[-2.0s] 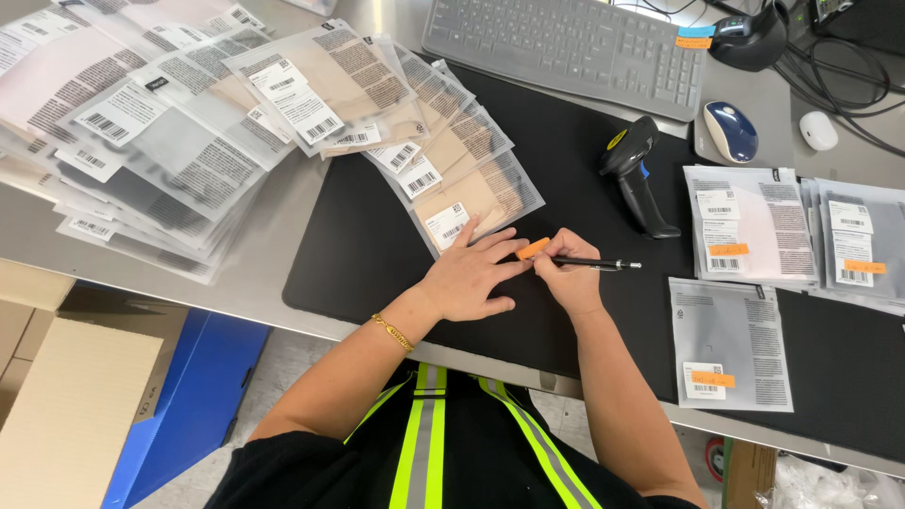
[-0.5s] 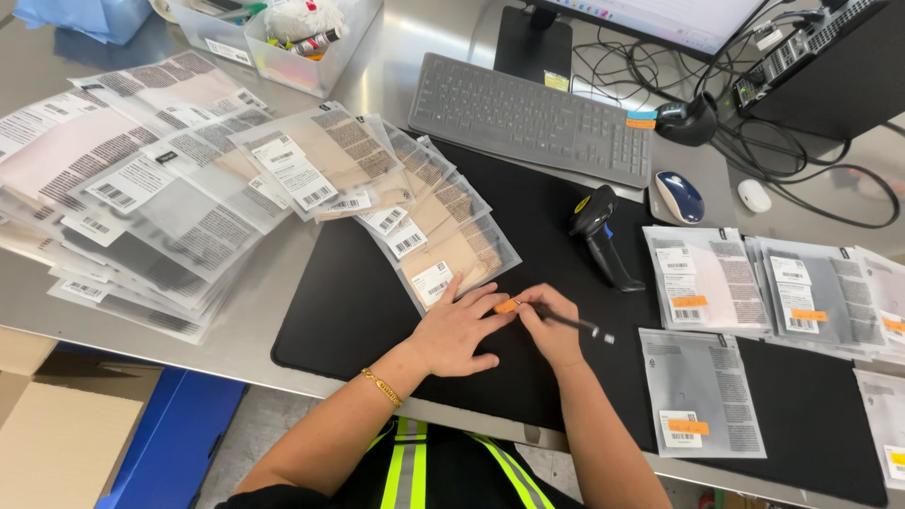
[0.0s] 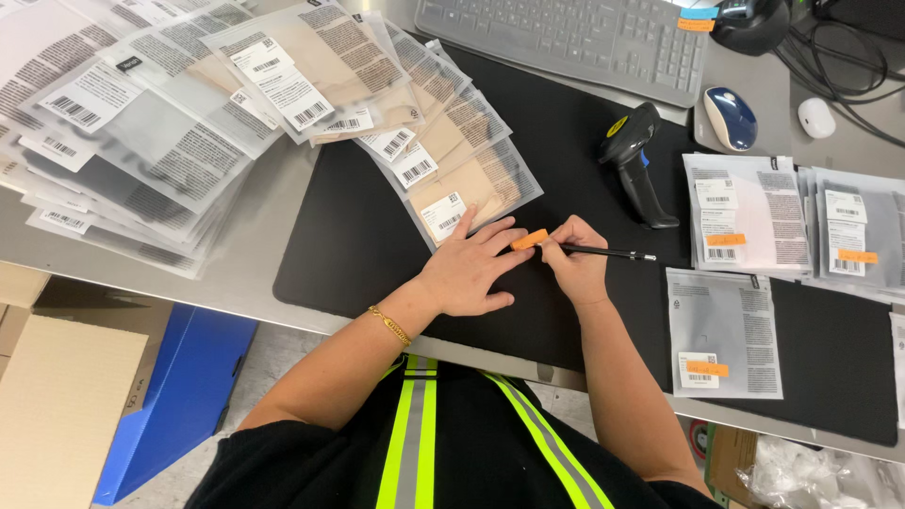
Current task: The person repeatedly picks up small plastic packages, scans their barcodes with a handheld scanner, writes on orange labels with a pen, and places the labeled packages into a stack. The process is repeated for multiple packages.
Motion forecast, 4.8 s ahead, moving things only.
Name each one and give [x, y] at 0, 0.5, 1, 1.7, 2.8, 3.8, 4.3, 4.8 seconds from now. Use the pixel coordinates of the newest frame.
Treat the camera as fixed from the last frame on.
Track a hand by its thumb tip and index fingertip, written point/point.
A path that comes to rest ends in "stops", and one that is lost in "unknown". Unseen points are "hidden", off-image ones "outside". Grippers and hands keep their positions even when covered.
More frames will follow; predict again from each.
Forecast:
black pen: [601, 252] [600, 251] [602, 249] [599, 272] [508, 184] outside outside outside
clear package with beige item: [474, 197] [474, 197] [474, 197] [474, 197] [455, 181] outside outside hidden
clear package with beige item: [448, 141] [448, 141] [448, 141] [448, 141] [448, 141] [448, 141] [448, 141] [488, 126]
orange label: hidden hidden hidden [536, 235] [457, 202] outside outside hidden
left hand: [510, 302]/[530, 250] [510, 299]/[531, 248] [510, 299]/[530, 249] [511, 300]/[530, 252] [486, 271]/[458, 207] [478, 244]/[467, 200] [456, 231]/[432, 187] [525, 233]/[491, 177]
right hand: [547, 239]/[555, 245] [546, 237]/[553, 243] [554, 236]/[559, 241] [583, 224]/[569, 220] [495, 167]/[518, 165] outside outside [876, 211]/[904, 211]

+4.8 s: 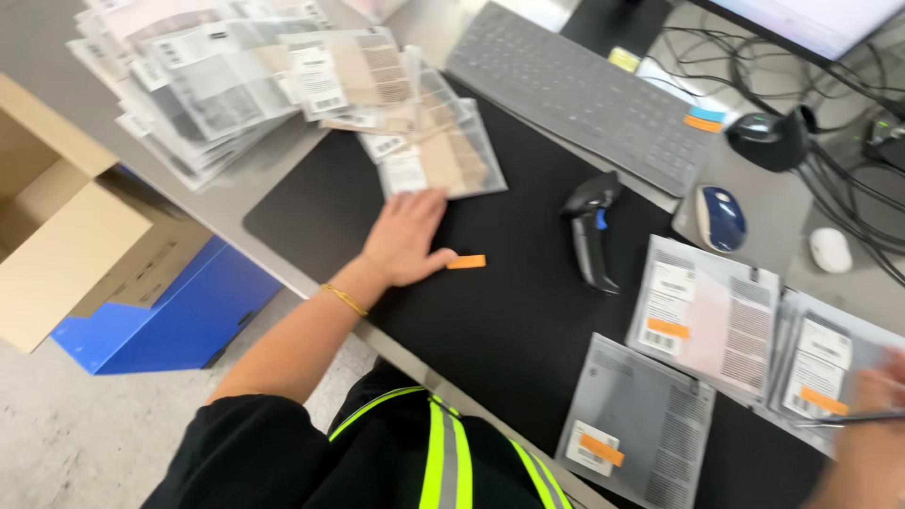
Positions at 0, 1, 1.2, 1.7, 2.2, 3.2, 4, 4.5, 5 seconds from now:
black pen: [853, 418] [457, 249] [489, 246] [518, 282] [510, 267] [508, 271] [500, 273] [511, 273] [510, 275]
black handheld barcode scanner: [590, 229] [427, 218] [483, 191] [566, 221] stops
clear package with beige item: [445, 156] [386, 128] stops
left hand: [450, 255]/[437, 198] [382, 266]/[395, 224] [400, 285]/[428, 250] [406, 287]/[440, 251] stops
right hand: [800, 351]/[829, 360] [429, 224]/[447, 232] [473, 217]/[497, 223] [501, 234]/[486, 231] [470, 245]/[472, 250] [471, 248]/[473, 255] [476, 236]/[477, 235] [475, 250]/[477, 256] [474, 251]/[475, 258]

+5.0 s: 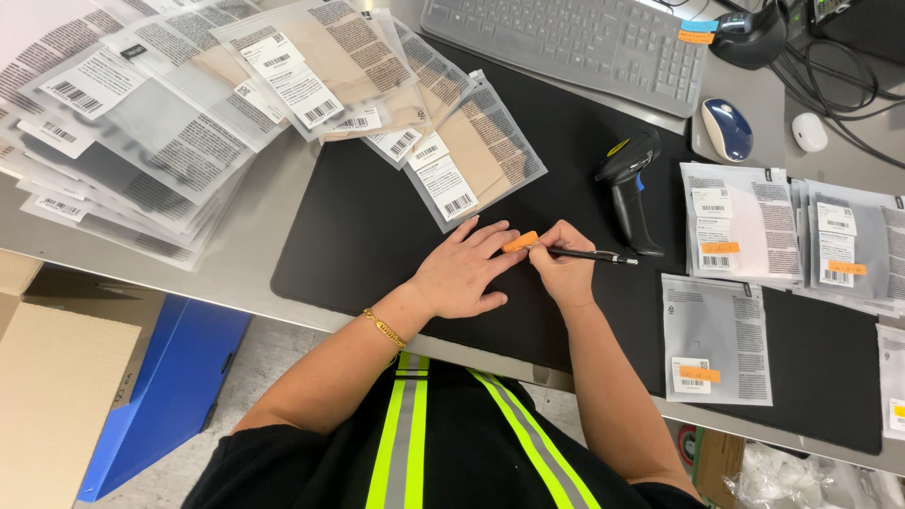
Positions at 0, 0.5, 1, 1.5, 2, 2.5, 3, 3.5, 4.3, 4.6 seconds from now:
black pen: [584, 254] [588, 253] [592, 251] [587, 273] [579, 230] [509, 183] [544, 164] [724, 273] outside [900, 264]
clear package with beige item: [474, 154] [474, 154] [474, 154] [474, 154] [474, 154] [462, 139] [485, 144] [641, 173] outside hidden
orange label: hidden hidden hidden [522, 240] [513, 214] [465, 184] [466, 191] [583, 239] [873, 282] hidden
left hand: [502, 301]/[522, 251] [501, 301]/[522, 253] [501, 303]/[522, 253] [501, 300]/[519, 253] [502, 304]/[522, 262] [494, 257]/[475, 197] [499, 251]/[482, 194] [566, 224]/[557, 194] [512, 242]/[471, 189] [489, 219]/[472, 185]
right hand: [537, 241]/[542, 248] [540, 241]/[545, 248] [546, 238]/[552, 246] [566, 229]/[552, 226] [526, 207]/[540, 206] [489, 165]/[504, 158] [525, 153]/[553, 142] [683, 220]/[717, 220] outside [858, 234]/[898, 222]

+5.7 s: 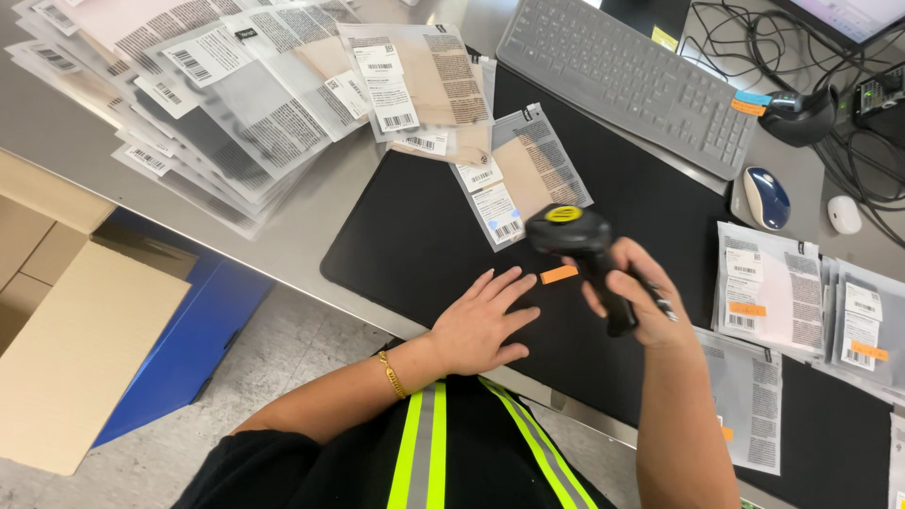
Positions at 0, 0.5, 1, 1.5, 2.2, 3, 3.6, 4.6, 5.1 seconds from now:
black pen: [652, 293] [620, 274] [621, 313] [607, 300] [598, 300] [610, 300] [617, 298] [612, 298] [620, 297]
black handheld barcode scanner: [588, 260] [612, 229] [654, 248] stops
orange sticky label pad: [559, 273] [538, 277] [539, 282] [544, 277] stops
left hand: [523, 356]/[535, 313] [517, 341]/[539, 302] [515, 333]/[539, 297] [517, 332]/[544, 292] stops
right hand: [615, 276]/[623, 277] [601, 264]/[628, 263] [596, 278]/[571, 269] [552, 283]/[559, 286] [549, 284]/[555, 291] [564, 277]/[571, 286] [557, 279]/[563, 279] [563, 279]/[571, 287] [569, 277]/[578, 285]

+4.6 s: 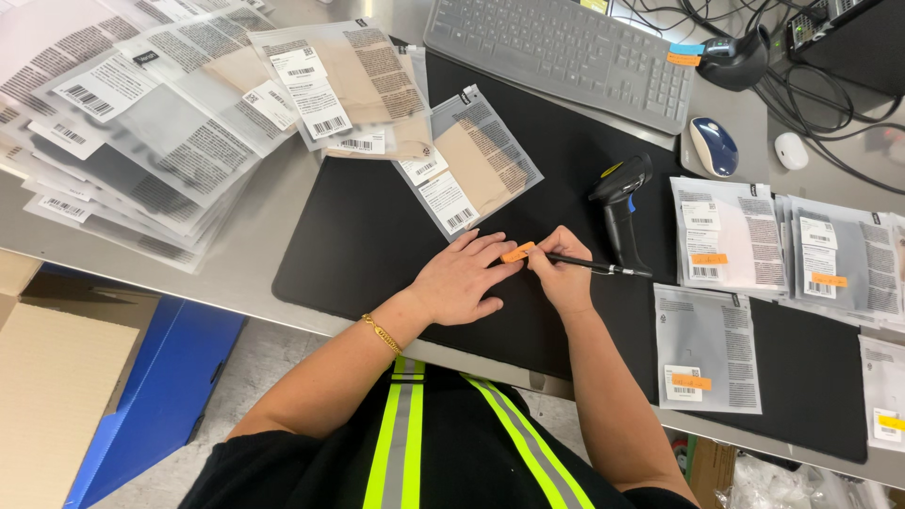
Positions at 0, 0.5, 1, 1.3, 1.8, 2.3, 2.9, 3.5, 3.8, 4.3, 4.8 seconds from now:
black pen: [583, 263] [590, 261] [601, 267] [573, 287] [499, 208] [514, 153] outside [884, 327] [843, 364] [603, 259] [582, 211]
black handheld barcode scanner: [621, 209] [621, 209] [621, 209] [621, 209] [621, 209] [621, 209] [621, 209] [621, 209] [621, 209] [598, 186] [588, 186]
clear package with beige item: [468, 163] [468, 163] [468, 163] [468, 163] [468, 163] [452, 155] [901, 160] outside hidden hidden hidden
clear package with beige item: [385, 141] [385, 141] [385, 141] [385, 141] [385, 141] [385, 141] [385, 141] [385, 141] [385, 141] [413, 122] [421, 123]
orange sticky label pad: [518, 253] [518, 252] [521, 252] [522, 251] [510, 247] [499, 242] stops
orange label: hidden hidden hidden [521, 251] [458, 202] [456, 204] [805, 212] outside hidden hidden hidden
left hand: [498, 306]/[519, 263] [498, 307]/[519, 264] [499, 306]/[520, 264] [498, 305]/[519, 264] [500, 293]/[507, 249] [487, 265]/[468, 201] [483, 236]/[475, 184] [491, 244]/[488, 197] [484, 218]/[465, 174] [485, 217]/[459, 176] [427, 247]/[412, 192]
right hand: [533, 250]/[542, 256] [539, 247]/[549, 254] [557, 240]/[559, 243] [552, 241]/[547, 240] [478, 185]/[492, 180] [504, 145]/[532, 138] outside outside [781, 388]/[776, 390] [597, 243]/[632, 245] [568, 202]/[597, 198]

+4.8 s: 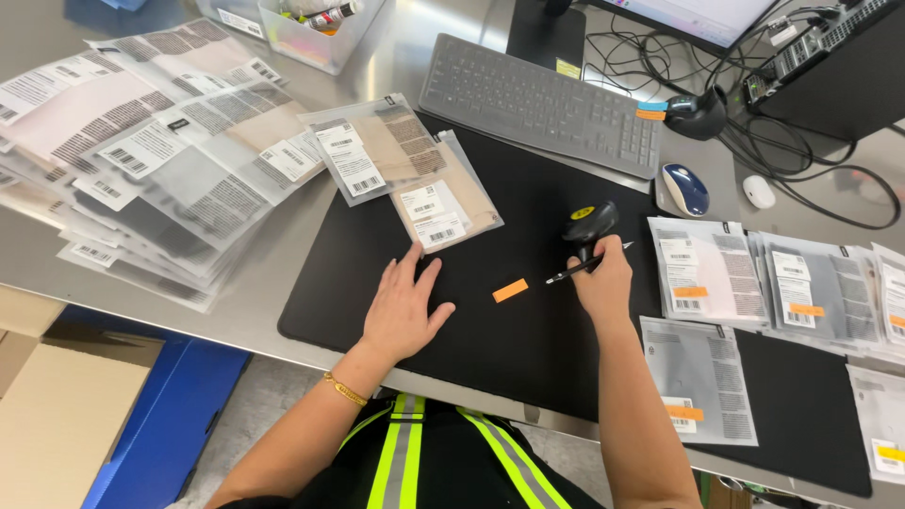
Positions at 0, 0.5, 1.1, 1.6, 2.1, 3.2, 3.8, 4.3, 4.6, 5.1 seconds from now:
black pen: [585, 264] [546, 255] [578, 266] [566, 296] [555, 285] [558, 287] [567, 286] stops
black handheld barcode scanner: [590, 240] [510, 255] [584, 235] [595, 250] stops
left hand: [451, 303]/[437, 255] [448, 304]/[438, 270] [484, 340]/[500, 298] [481, 332]/[501, 294] [482, 329]/[503, 289] [484, 329]/[503, 289] [483, 333]/[503, 294] [489, 329]/[505, 284] stops
right hand: [572, 257]/[598, 253] [512, 247]/[509, 247] [562, 259]/[593, 253] [529, 266]/[507, 274] [512, 276]/[518, 278] [517, 278]/[524, 283] [528, 273]/[530, 278] [518, 274]/[524, 274] stops

